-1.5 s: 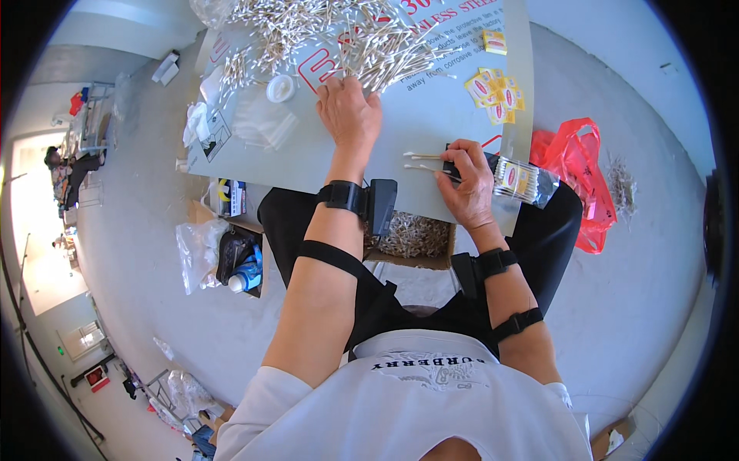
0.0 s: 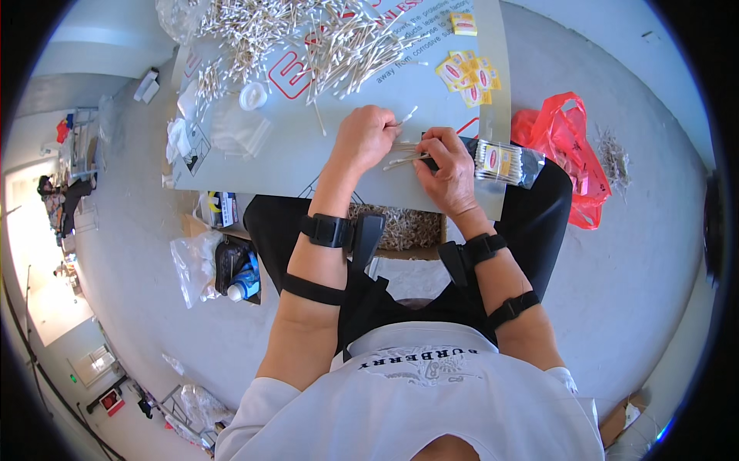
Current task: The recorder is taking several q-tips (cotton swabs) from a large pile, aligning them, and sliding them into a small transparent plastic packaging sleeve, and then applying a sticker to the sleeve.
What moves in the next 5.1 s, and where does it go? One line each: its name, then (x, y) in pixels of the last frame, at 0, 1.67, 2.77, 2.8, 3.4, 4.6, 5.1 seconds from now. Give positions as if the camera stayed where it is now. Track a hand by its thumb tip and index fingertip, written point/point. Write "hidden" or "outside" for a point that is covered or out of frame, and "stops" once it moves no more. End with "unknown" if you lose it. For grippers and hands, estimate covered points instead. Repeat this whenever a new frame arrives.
bunch of cotton swabs: (404, 154) (399, 146) (401, 146) (402, 146) (417, 152) (423, 128) (427, 134)
left hand: (396, 130)/(391, 132) (356, 107)/(352, 105) (382, 116)/(381, 108) (385, 119)/(383, 112) (423, 166)/(404, 121) (408, 129)/(404, 106) (406, 121)/(408, 116)
right hand: (422, 163)/(425, 151) (421, 163)/(427, 152) (421, 162)/(427, 153) (420, 161)/(427, 153) (433, 164)/(433, 152) (443, 115)/(443, 95) (443, 117)/(445, 112)

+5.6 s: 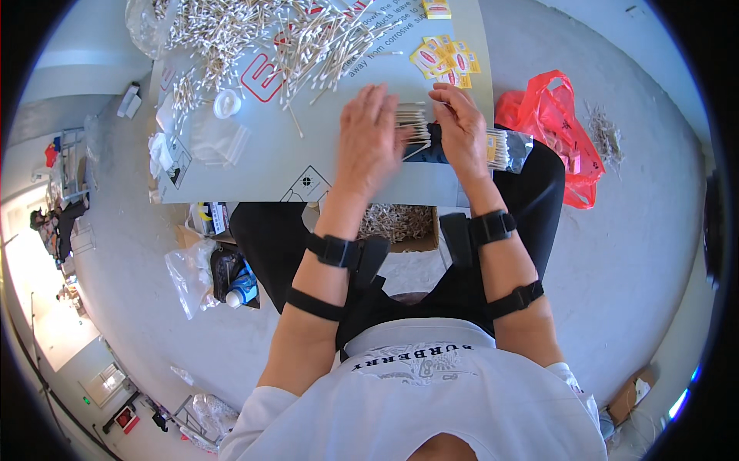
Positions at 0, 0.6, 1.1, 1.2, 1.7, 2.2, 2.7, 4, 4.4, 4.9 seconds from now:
left hand: (404, 131)/(395, 103) (417, 156)/(407, 102) (403, 133)/(399, 123) (402, 134)/(400, 126) (404, 131)/(396, 99) (426, 151)/(406, 100) (401, 128)/(373, 88) (417, 162)/(396, 113) (418, 160)/(397, 112) unknown
right hand: (434, 106)/(431, 99) (451, 110)/(439, 95) (452, 108)/(439, 94) (452, 109)/(439, 95) (451, 104)/(437, 91) (448, 106)/(433, 89) (452, 107)/(436, 92) (432, 141)/(435, 137) (434, 134)/(436, 135) (432, 145)/(433, 142)

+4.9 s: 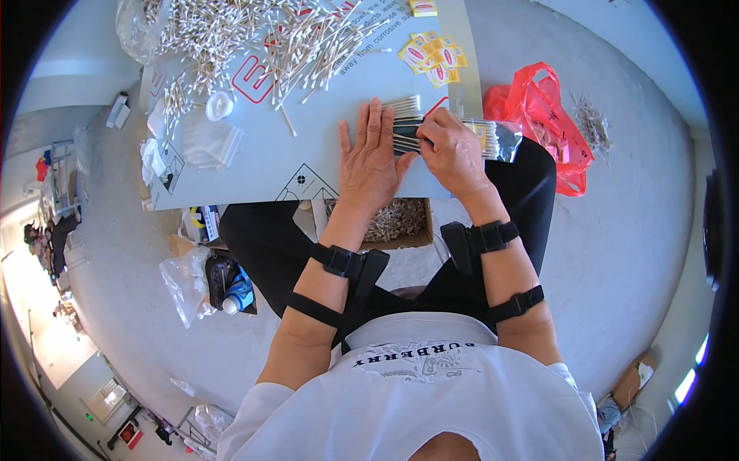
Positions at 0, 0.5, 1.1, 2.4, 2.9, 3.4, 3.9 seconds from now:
clear plastic sleeve with yellow label: (495, 139) (495, 139) (495, 139) (505, 139) (471, 137) stops
bunch of cotton swabs: (405, 126) (406, 125) (412, 135) (425, 137) (433, 135) (441, 132) (452, 135)
right hand: (423, 140)/(424, 136) (425, 137)/(428, 134) (437, 134)/(436, 113) (434, 156)/(428, 120) (466, 146)/(472, 113) (494, 127)/(495, 107) (488, 114)/(475, 125)

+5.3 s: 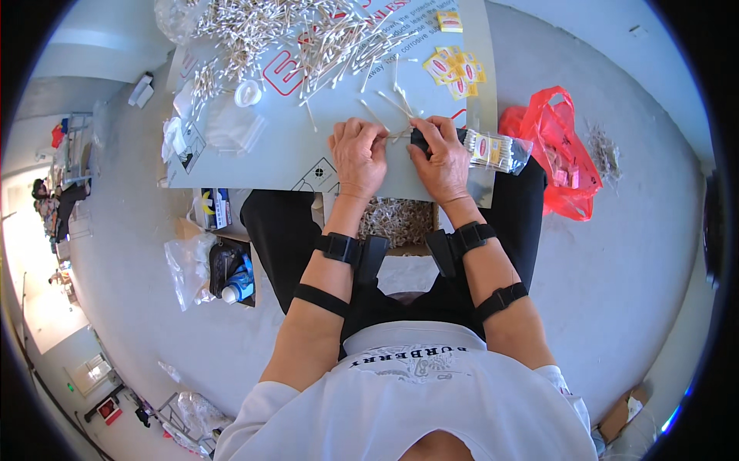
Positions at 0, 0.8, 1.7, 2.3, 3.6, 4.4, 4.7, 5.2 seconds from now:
bunch of cotton swabs: (397, 136) (387, 147) (377, 144) (395, 158) (400, 153) (401, 143) (393, 145) (393, 146)
left hand: (376, 141)/(380, 132) (367, 143)/(371, 133) (355, 142)/(358, 131) (377, 159)/(377, 154) (357, 115)/(363, 101) (386, 112)/(382, 110) (372, 81)/(362, 81) (381, 113)/(379, 106)
right hand: (412, 149)/(415, 121) (409, 111)/(412, 109) (379, 182)/(387, 175) (415, 151)/(418, 144) (418, 146)/(423, 136) (411, 146)/(414, 142) stops

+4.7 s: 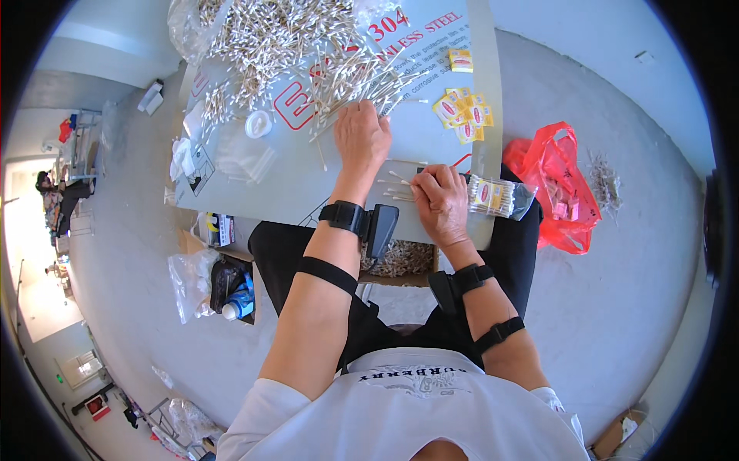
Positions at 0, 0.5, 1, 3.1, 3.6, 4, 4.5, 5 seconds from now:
bunch of cotton swabs: (401, 184) (401, 186) (400, 183) (421, 162) (402, 171) (410, 175) (426, 175) (424, 177)
left hand: (383, 118)/(373, 117) (390, 151)/(389, 144) (379, 107)/(374, 99) (400, 158)/(392, 130) (326, 159)/(317, 158) (399, 151)/(398, 148) (434, 194)/(418, 150) (403, 158)/(390, 130)
right hand: (417, 187)/(420, 183) (418, 187)/(420, 183) (417, 187)/(421, 184) (422, 211)/(429, 191) (417, 180)/(422, 154) (411, 200)/(415, 164) (451, 175)/(454, 151) (449, 164)/(445, 144)

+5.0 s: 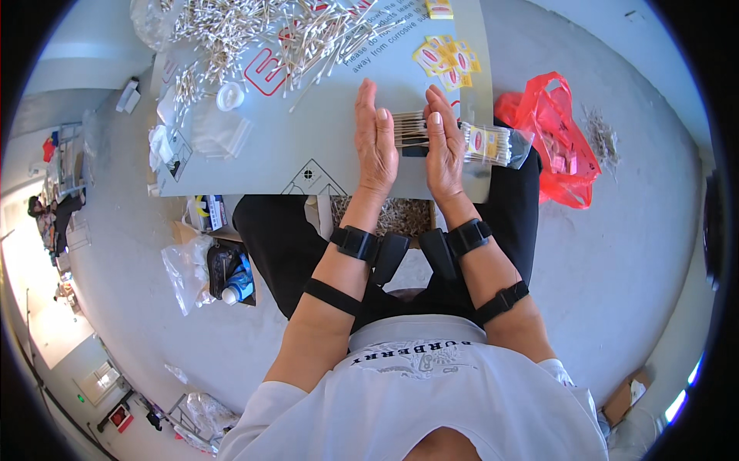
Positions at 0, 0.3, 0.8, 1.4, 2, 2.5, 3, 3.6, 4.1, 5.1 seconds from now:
bunch of cotton swabs: (410, 129) (419, 130) (407, 135) (407, 135) (436, 137) (457, 139) (453, 139) (448, 139) (444, 139) (442, 138)
left hand: (384, 110)/(369, 83) (422, 149)/(398, 106) (399, 126)/(370, 91) (396, 136)/(377, 98) unknown
right hand: (436, 113)/(430, 93) (456, 114)/(443, 95) (452, 111)/(440, 92) (430, 145)/(429, 110) (459, 150)/(467, 113) (470, 154)/(482, 117) (509, 126)/(499, 115) (504, 126)/(490, 125) stops

